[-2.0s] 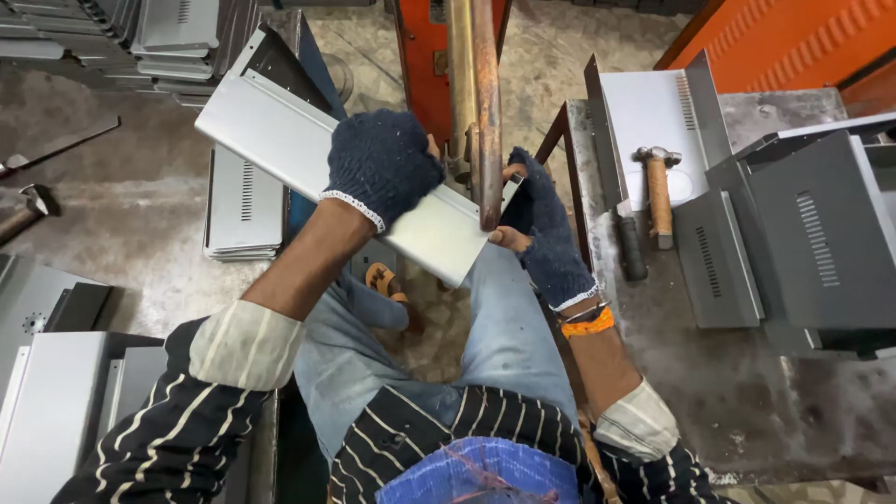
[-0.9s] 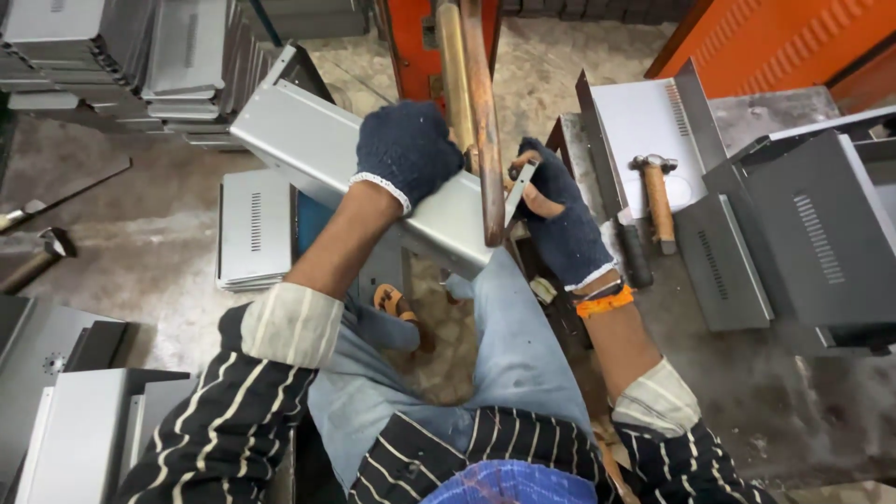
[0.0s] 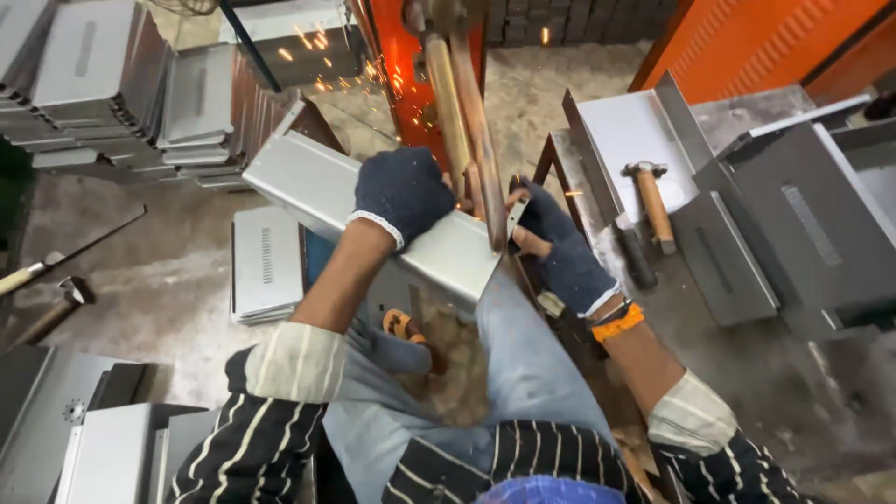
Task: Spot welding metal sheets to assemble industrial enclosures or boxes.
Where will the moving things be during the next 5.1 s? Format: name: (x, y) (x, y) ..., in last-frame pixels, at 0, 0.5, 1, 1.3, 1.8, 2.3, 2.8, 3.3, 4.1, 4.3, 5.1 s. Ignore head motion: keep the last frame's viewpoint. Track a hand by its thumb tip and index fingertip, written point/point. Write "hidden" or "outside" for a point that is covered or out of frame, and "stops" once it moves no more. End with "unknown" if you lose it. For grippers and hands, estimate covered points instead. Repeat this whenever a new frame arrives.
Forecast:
grey sheet-metal enclosure: (381, 210) (454, 343) (851, 488) outside outside outside stops
flat metal file with black handle: (619, 221) (619, 221) (619, 221) (619, 221) (619, 221) (624, 212) (600, 233) (508, 282) (523, 344) (507, 286) (605, 283)
left hand: (444, 182)/(426, 184) (472, 261)/(450, 278) (707, 353)/(667, 378) (859, 489)/(891, 457) (684, 321)/(693, 297) (544, 331)/(570, 288) (451, 188)/(460, 171) (453, 156)/(476, 142) (471, 195)/(487, 189) (458, 146)/(478, 143) (442, 230)/(441, 224)
right hand: (512, 238)/(516, 191) (551, 315)/(558, 240) (719, 224)/(699, 263) (780, 219)/(767, 240) (720, 234)/(740, 219) (634, 258)/(652, 225) (604, 296)/(580, 272) (514, 307)/(490, 309) (526, 329)/(505, 334) (504, 283)/(485, 299) (595, 295)/(575, 306)

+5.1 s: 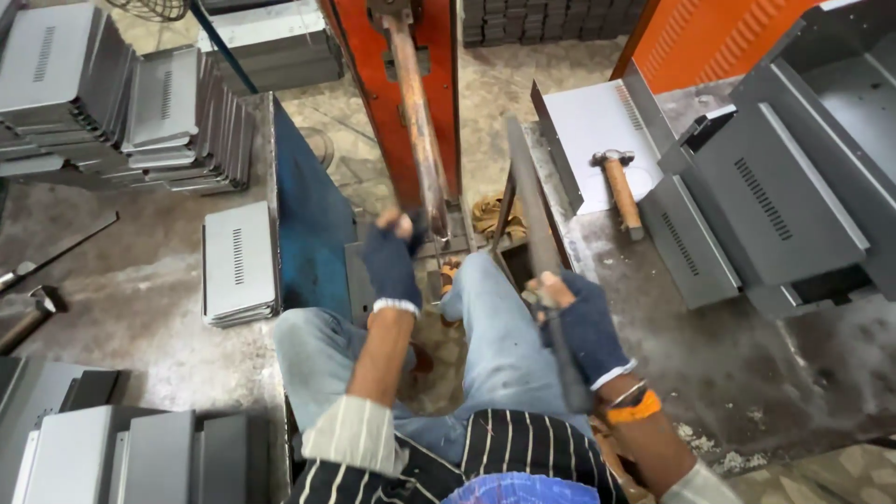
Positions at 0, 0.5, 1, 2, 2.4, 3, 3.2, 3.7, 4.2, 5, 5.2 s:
grey sheet-metal enclosure: (73, 455) (73, 455) (73, 455) (62, 396) hidden (531, 226) (439, 211) (465, 184) (504, 191) (492, 188) (469, 192)
flat metal file with black handle: (543, 259) (580, 197) (522, 245) stops
small vented metal panel: (238, 259) (238, 259) (238, 259) (238, 259) (238, 259) (238, 259) (238, 259) (214, 252) (201, 212) (353, 265) (364, 282)
left hand: (400, 222)/(399, 216) (491, 287)/(493, 292) (366, 301)/(360, 281) (242, 370)/(215, 333) (206, 298)/(16, 396) (492, 309)/(498, 300) (424, 305)/(440, 302) (265, 260)/(220, 246) (171, 265)/(179, 255) (373, 281)/(394, 275) (372, 290)/(402, 291)
right hand: (548, 276)/(532, 289) (593, 228)/(590, 209) (448, 293)/(443, 275) (262, 365)/(191, 325) (333, 297)/(453, 171) (521, 297)/(506, 293) (473, 300)/(468, 282) (472, 317)/(472, 285) (489, 315)/(487, 288) (492, 282)/(490, 264) (472, 316)/(481, 286)

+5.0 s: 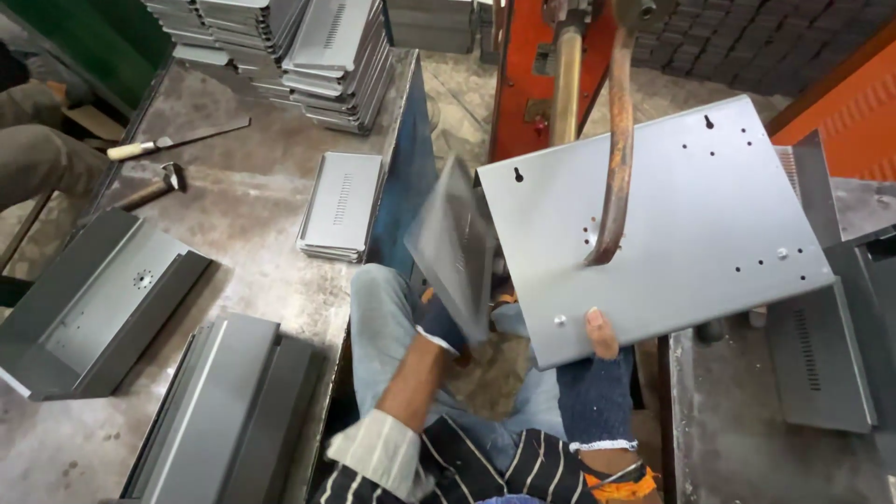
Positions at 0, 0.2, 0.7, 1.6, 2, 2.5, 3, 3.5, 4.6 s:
grey sheet-metal enclosure: (651, 231) (642, 231) (642, 236) (692, 178) (697, 162) (690, 169) (678, 199) (668, 211) (670, 190)
small vented metal panel: (454, 249) (463, 272) (495, 289) (563, 216) (578, 190) (565, 197) (566, 287) (638, 319) (661, 303)
left hand: (464, 270)/(485, 272) (465, 280)/(494, 292) (474, 269)/(501, 279) (574, 312)/(517, 205) (582, 285)/(527, 182) (572, 294)/(528, 195) (499, 231)/(479, 189) (537, 258)/(550, 233) (533, 256)/(540, 234)
right hand: (591, 318)/(591, 299) (564, 346)/(584, 320) (567, 348)/(586, 320) (633, 257)/(622, 241) (626, 250)/(622, 229) (633, 244)/(625, 231) (667, 290)/(657, 274) (716, 269)/(733, 228) (733, 259)/(737, 210)

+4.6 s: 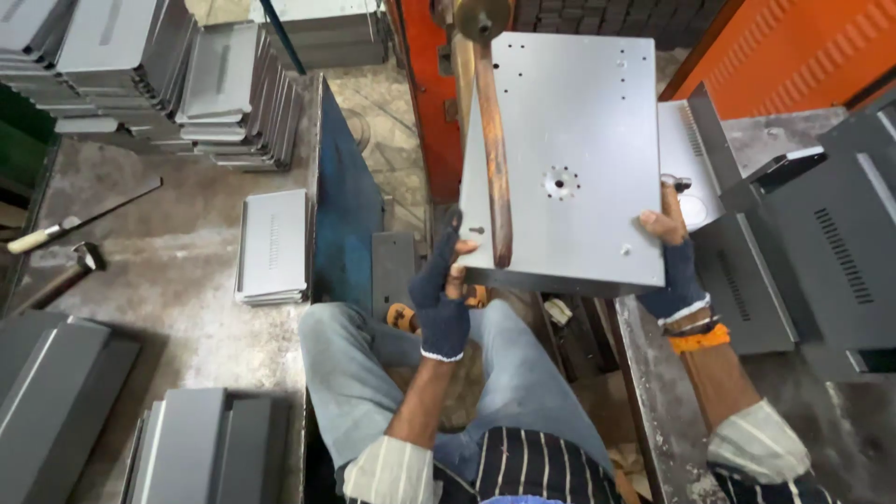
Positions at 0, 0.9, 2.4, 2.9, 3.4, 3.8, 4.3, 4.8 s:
grey sheet-metal enclosure: (563, 168) (568, 161) (457, 147) (524, 208) (573, 232) (618, 206) (624, 201) (624, 204)
small vented metal panel: (553, 284) (572, 273) (439, 252) (477, 275) (479, 259) (489, 259) stops
left hand: (459, 255)/(464, 231) (476, 271)/(460, 229) (355, 247)/(370, 257) (459, 247)/(421, 247) (495, 231)/(466, 181) (502, 268)/(481, 205) stops
right hand: (646, 216)/(644, 169) (661, 189)/(629, 181) (540, 200)/(526, 194) (579, 258)/(606, 226) (537, 184)/(555, 204) (541, 188)/(575, 204) (548, 189)/(580, 208) (549, 196)/(574, 207)

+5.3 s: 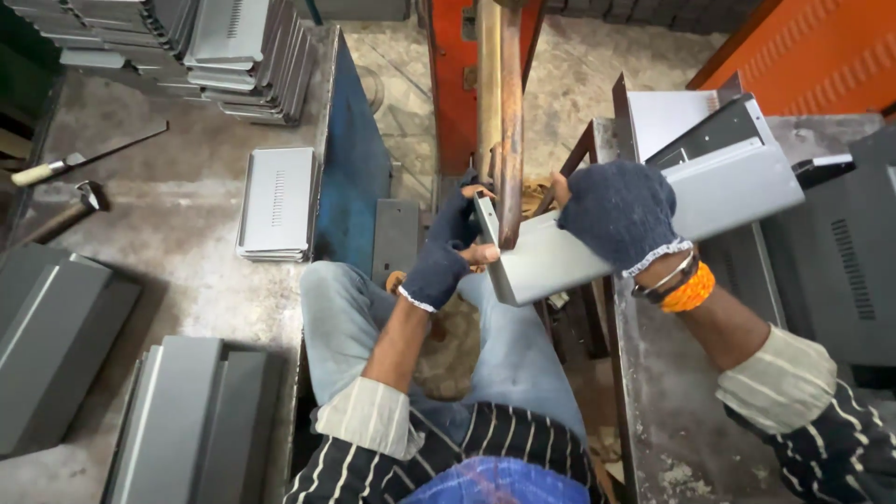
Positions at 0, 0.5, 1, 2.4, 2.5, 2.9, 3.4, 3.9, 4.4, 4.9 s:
grey sheet-metal enclosure: (637, 207) (631, 198) (632, 190) (387, 224) (377, 195) (378, 185) (377, 182) (379, 186) (388, 180) (402, 178)
left hand: (496, 258)/(484, 195) (494, 218)/(481, 167) (427, 177)/(481, 169) (471, 198)/(435, 206) (460, 179)/(429, 187) (451, 157)/(426, 170) (446, 166)/(426, 169) (449, 159)/(429, 172) (453, 148)/(433, 155) (461, 146)/(445, 149)
right hand: (555, 190)/(584, 213) (549, 158)/(574, 181) (552, 171)/(578, 186) (528, 276)/(543, 212) (509, 271)/(539, 196) (501, 261)/(535, 180) (501, 256)/(535, 177) (504, 255)/(527, 195) (529, 214)/(531, 182) (540, 199)/(540, 172)

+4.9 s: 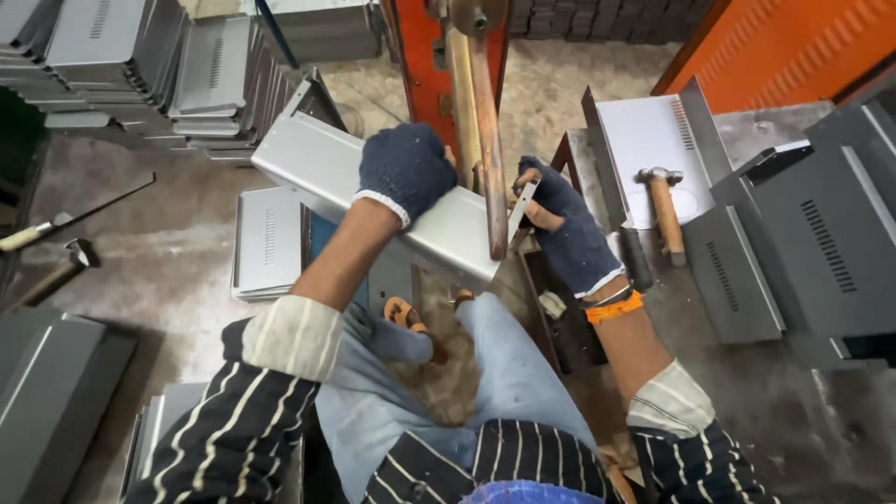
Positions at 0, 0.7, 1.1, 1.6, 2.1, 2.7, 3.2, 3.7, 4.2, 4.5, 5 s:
grey sheet-metal enclosure: (392, 196) (410, 305) (495, 409) outside outside (808, 332) (808, 332) (808, 332) (808, 332) (808, 332) hidden
grey sheet-metal enclosure: (168, 420) (168, 420) (168, 420) (168, 420) (168, 420) (168, 420) outside (205, 376) (595, 216) (640, 285) (554, 208)
left hand: (446, 161)/(431, 165) (455, 222)/(441, 230) (495, 282)/(476, 311) outside (633, 428)/(659, 379) (428, 350)/(436, 328) outside (267, 394)/(267, 349) (537, 327)/(426, 278) (565, 319)/(547, 286) (364, 244)/(368, 250)
right hand: (526, 203)/(523, 178) (535, 292)/(548, 217) (609, 302)/(578, 248) (840, 225)/(827, 260) outside (567, 299)/(570, 281) (349, 427)/(316, 406) (334, 388)/(290, 331) (576, 306)/(578, 288) (597, 322)/(567, 297) (523, 329)/(530, 300)

